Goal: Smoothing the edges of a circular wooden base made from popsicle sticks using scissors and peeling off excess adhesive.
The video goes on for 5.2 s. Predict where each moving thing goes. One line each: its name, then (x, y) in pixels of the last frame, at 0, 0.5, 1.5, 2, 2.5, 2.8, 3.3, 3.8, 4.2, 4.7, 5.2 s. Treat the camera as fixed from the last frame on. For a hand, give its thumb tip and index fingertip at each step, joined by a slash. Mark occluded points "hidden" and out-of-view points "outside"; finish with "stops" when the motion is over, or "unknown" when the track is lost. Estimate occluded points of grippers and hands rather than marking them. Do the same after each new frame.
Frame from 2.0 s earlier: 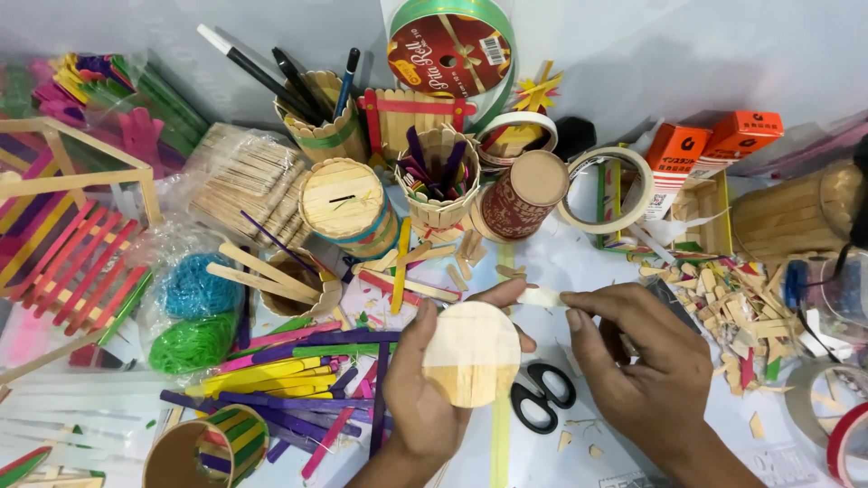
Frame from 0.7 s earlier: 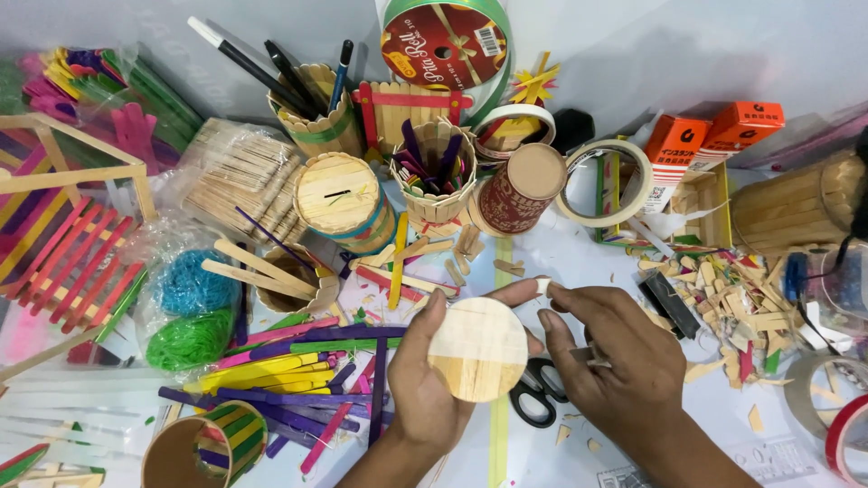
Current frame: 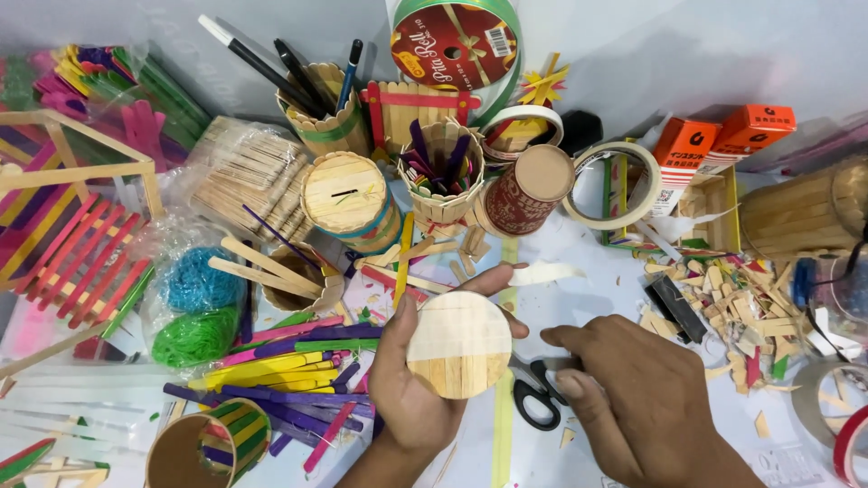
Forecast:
round popsicle-stick disc: (458, 344) (462, 348) (454, 352) (455, 349) (451, 353) (456, 355) (454, 357) (458, 336) (471, 340) (482, 347) (482, 354)
small metal cutter blade: (559, 363) (533, 364) (518, 358) (517, 353) (514, 355) (516, 353) (515, 354) (517, 364) (533, 411) (527, 406) (536, 403)
strip of masking tape: (545, 274) (544, 279) (530, 293) (527, 296) (520, 302) (528, 309) (521, 313) (519, 309) (527, 319) (530, 330) hidden
strip of masking tape: (458, 344) (462, 349) (454, 353) (455, 350) (451, 354) (456, 355) (454, 359) (458, 334) (471, 339) (482, 346) (482, 351)
left hand: (403, 297)/(508, 274) (403, 306)/(502, 277) (392, 323)/(490, 314) (394, 319)/(487, 306) (392, 325)/(487, 308) (397, 326)/(490, 312) (393, 335)/(491, 314) (406, 284)/(495, 291) (434, 287)/(511, 303) (459, 289)/(522, 317) (465, 292)/(522, 325)
right hand: (573, 374)/(549, 340) (539, 374)/(530, 328) (528, 371)/(520, 347) (526, 366)/(517, 353) (519, 368)/(504, 363) (519, 366)/(510, 361) (514, 362)/(524, 345) (524, 357)/(536, 349) (539, 370)/(512, 349) (524, 367)/(516, 360) (529, 374)/(527, 374)

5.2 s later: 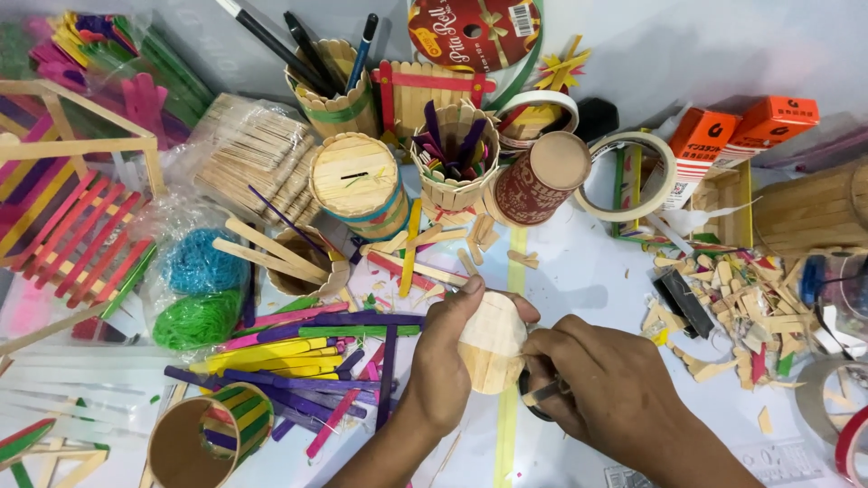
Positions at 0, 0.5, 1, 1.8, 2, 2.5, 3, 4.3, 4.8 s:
round popsicle-stick disc: (491, 343) (495, 345) (496, 346) (495, 345) (494, 347) (496, 346) (501, 351) (511, 353) (519, 362)
small metal cutter blade: (544, 393) (557, 374) (574, 366) (583, 368) (584, 367) (567, 378) (550, 389) (569, 379) hidden
strip of masking tape: (491, 340) (496, 343) (502, 346) (502, 345) (502, 347) (502, 343) (502, 342) (513, 337) (554, 323)
left hand: (475, 280)/(532, 315) (483, 282)/(535, 322) (485, 282)/(535, 314) (487, 280)/(533, 313) (488, 282)/(532, 312) (477, 285)/(503, 280) (491, 287)/(520, 302) (481, 279)/(515, 345) (477, 293)/(563, 348)
right hand: (537, 364)/(535, 364) (545, 366)/(538, 360) (546, 372)/(540, 367) (536, 360)/(542, 364) (542, 359)/(545, 367) (532, 374)/(524, 329) (539, 352)/(526, 344) (530, 350)/(524, 351) (578, 323)/(564, 324)

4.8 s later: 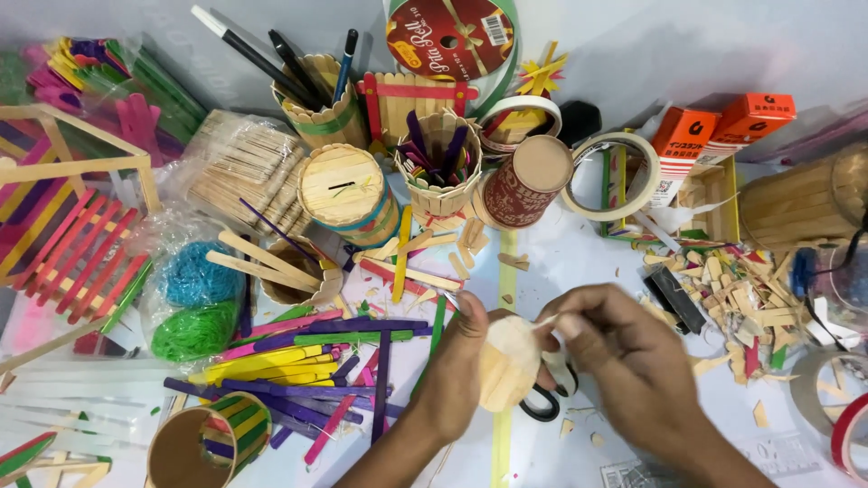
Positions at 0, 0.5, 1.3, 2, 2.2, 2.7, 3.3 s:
round popsicle-stick disc: (507, 363) (493, 354) (491, 345) (512, 354) (519, 357) (506, 358) (517, 364)
strip of masking tape: (559, 369) (566, 324) (541, 286) (560, 286) (567, 291) (554, 287) (561, 289)
strip of masking tape: (541, 324) (567, 280) (551, 294) (570, 292) (576, 295) (567, 292) (575, 295)
left hand: (463, 297)/(552, 349) (432, 282)/(552, 310) (424, 292)/(512, 255) (459, 357)/(526, 256) (480, 350)/(534, 259) (433, 336)/(529, 256) (478, 352)/(534, 256)
right hand: (564, 323)/(552, 325) (596, 286)/(599, 277) (571, 312)/(571, 293) (517, 361)/(522, 352) (530, 357)/(531, 355) (533, 370)/(531, 351) (528, 362)/(529, 349)

